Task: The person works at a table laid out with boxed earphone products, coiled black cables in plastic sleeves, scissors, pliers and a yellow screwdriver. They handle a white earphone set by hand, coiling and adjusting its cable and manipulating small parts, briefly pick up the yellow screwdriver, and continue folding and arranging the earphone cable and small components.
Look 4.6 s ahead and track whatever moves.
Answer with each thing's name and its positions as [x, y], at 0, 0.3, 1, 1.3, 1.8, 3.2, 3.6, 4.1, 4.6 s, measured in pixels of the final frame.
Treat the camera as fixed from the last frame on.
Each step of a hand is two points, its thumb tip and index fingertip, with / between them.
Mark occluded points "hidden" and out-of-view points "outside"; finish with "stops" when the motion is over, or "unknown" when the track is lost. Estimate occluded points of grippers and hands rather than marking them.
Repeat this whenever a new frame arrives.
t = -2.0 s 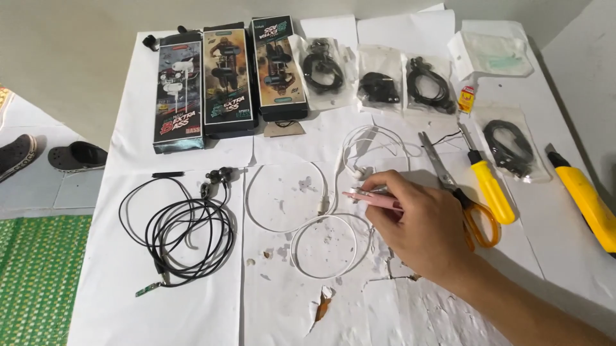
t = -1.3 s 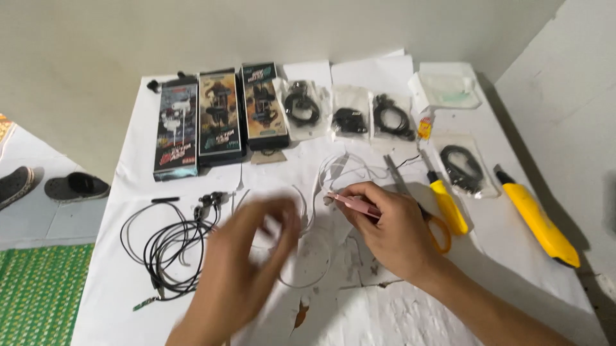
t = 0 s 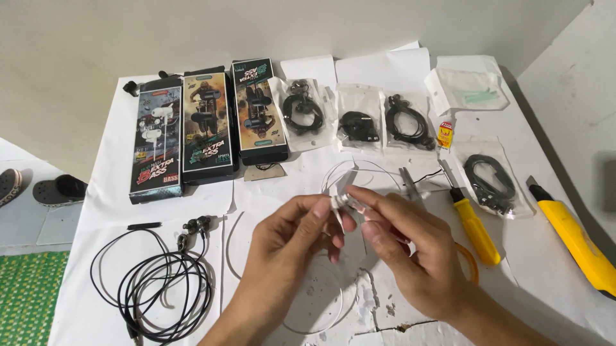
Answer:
pink tweezers: [371, 213] [364, 210] [357, 208] [352, 208] [354, 212] [358, 211] [360, 212] [357, 212] [354, 212]
white wired earphones: [337, 207] [340, 211] [343, 214] [339, 216] [340, 214] [335, 213] [339, 215] [345, 220] [341, 215]
left hand: [322, 210]/[342, 211] [327, 215]/[345, 209] [327, 216]/[344, 213] [325, 215]/[343, 206] [324, 215]/[344, 204] [319, 211]/[346, 207] [325, 213]/[350, 205] [335, 224]/[350, 211] [329, 217]/[344, 205]
right hand: [367, 230]/[350, 193] [363, 227]/[347, 185] [365, 222]/[344, 189] [361, 223]/[344, 191] [361, 225]/[343, 192] [373, 223]/[346, 204] [379, 218]/[355, 224] [373, 220]/[358, 244] [372, 219]/[356, 241]

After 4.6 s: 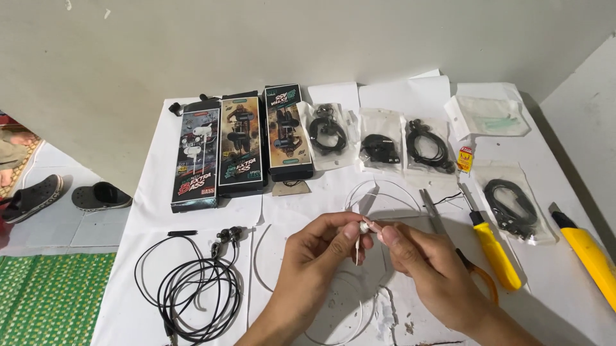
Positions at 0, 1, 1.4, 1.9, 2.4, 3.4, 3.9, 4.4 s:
white wired earphones: [362, 231] [373, 237] [363, 228] [358, 224] [359, 224] [357, 227] stops
left hand: [353, 232]/[367, 221] [367, 246]/[376, 230] [366, 243]/[371, 220] [362, 239]/[359, 218] [361, 238]/[363, 219] [360, 241]/[361, 221] [360, 242]/[362, 222] [357, 241]/[365, 225]
right hand: [392, 236]/[377, 256] [390, 234]/[362, 233] [396, 225]/[373, 234] [396, 228]/[375, 244] [394, 230]/[375, 244] [391, 232]/[375, 251] [391, 230]/[383, 259] [392, 229]/[376, 248]

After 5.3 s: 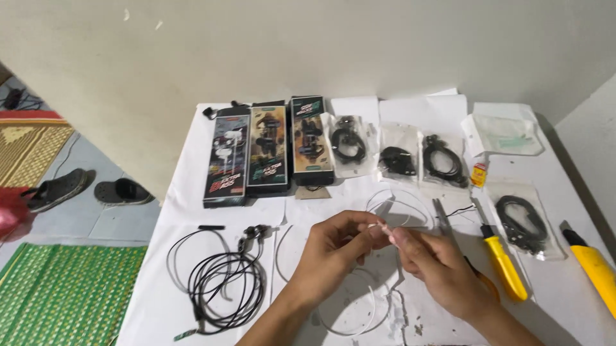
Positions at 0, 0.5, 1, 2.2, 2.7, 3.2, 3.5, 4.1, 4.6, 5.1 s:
pink tweezers: [389, 232] [390, 231] [388, 229] [385, 228] [383, 226] [390, 225] [389, 222] [392, 223] [418, 230] [420, 228]
white wired earphones: [374, 228] [370, 222] [376, 227] [378, 227] [378, 230] [373, 223] [371, 218] [374, 221] [385, 233] [388, 233]
left hand: [377, 236]/[385, 227] [365, 225]/[379, 218] [371, 233]/[386, 215] [373, 233]/[383, 222] [377, 236]/[387, 229] [374, 237]/[378, 217] [366, 228]/[383, 220] [367, 230]/[385, 222] [375, 236]/[388, 240] [374, 233]/[379, 222]
right hand: [403, 235]/[389, 253] [402, 231]/[392, 252] [400, 234]/[385, 250] [398, 234]/[382, 255] [397, 237]/[376, 242] [404, 231]/[392, 254] [403, 231]/[390, 250] [406, 230]/[387, 243] [403, 241]/[390, 218] [397, 247]/[389, 227]

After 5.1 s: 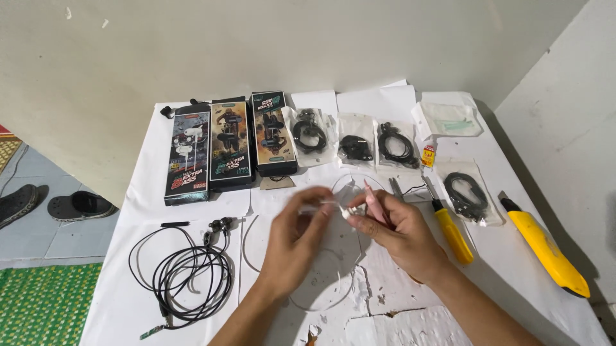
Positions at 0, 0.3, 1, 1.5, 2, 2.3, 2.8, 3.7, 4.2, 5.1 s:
pink tweezers: [375, 207] [374, 205] [351, 208] [349, 212] [352, 207] [348, 211] [348, 210] [346, 213] stops
white wired earphones: [346, 213] [351, 213] [332, 206] [340, 214] [341, 214] [339, 214] [341, 214] [341, 218] [342, 215] [337, 216]
left hand: [333, 214]/[337, 204] [345, 223]/[344, 199] [321, 209]/[334, 199] [328, 215]/[335, 204] stops
right hand: [356, 226]/[348, 208] [357, 222]/[353, 208] [357, 219]/[341, 201] [355, 221]/[339, 199] [362, 215]/[340, 200] [357, 218]/[340, 201] [357, 217]/[339, 203] [353, 220]/[337, 208] stops

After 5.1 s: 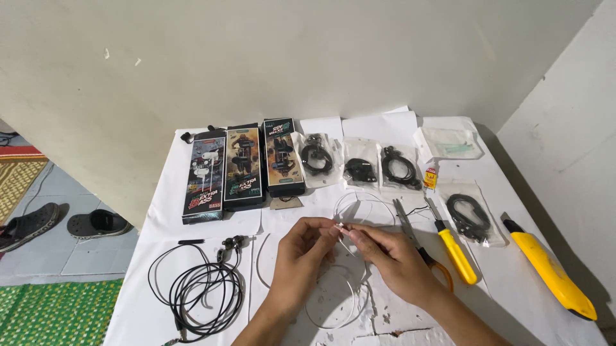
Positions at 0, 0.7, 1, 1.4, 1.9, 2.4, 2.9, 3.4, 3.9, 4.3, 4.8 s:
left hand: [334, 235]/[338, 228] [340, 242]/[341, 218] [341, 242]/[341, 221] [339, 240]/[340, 224] [338, 239]/[342, 230] [340, 242]/[342, 235] [333, 236]/[340, 229] [342, 246]/[348, 230] [335, 237]/[344, 230] [339, 245]/[340, 227] [339, 242]/[340, 220]

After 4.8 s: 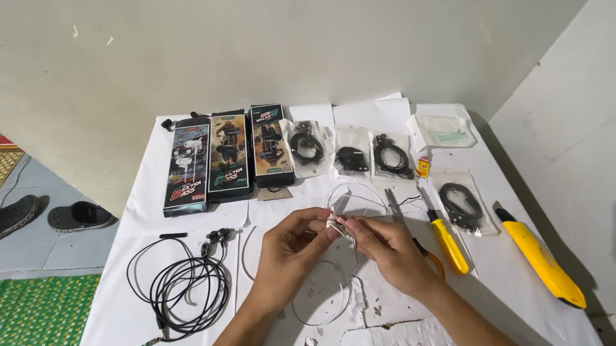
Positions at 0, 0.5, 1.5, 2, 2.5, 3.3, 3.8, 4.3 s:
pink tweezers: [343, 221] [346, 227] hidden hidden hidden [341, 208] [334, 210] [332, 212]
white wired earphones: [334, 225] [333, 225] [334, 231] [333, 234] [332, 234] [327, 211] [323, 215] [322, 214]
left hand: [333, 236]/[334, 213] [337, 237]/[336, 226] [341, 238]/[326, 234] [338, 240]/[325, 235] [337, 246]/[329, 230] [331, 218]/[333, 202] [329, 222]/[331, 209] [329, 224]/[331, 208]

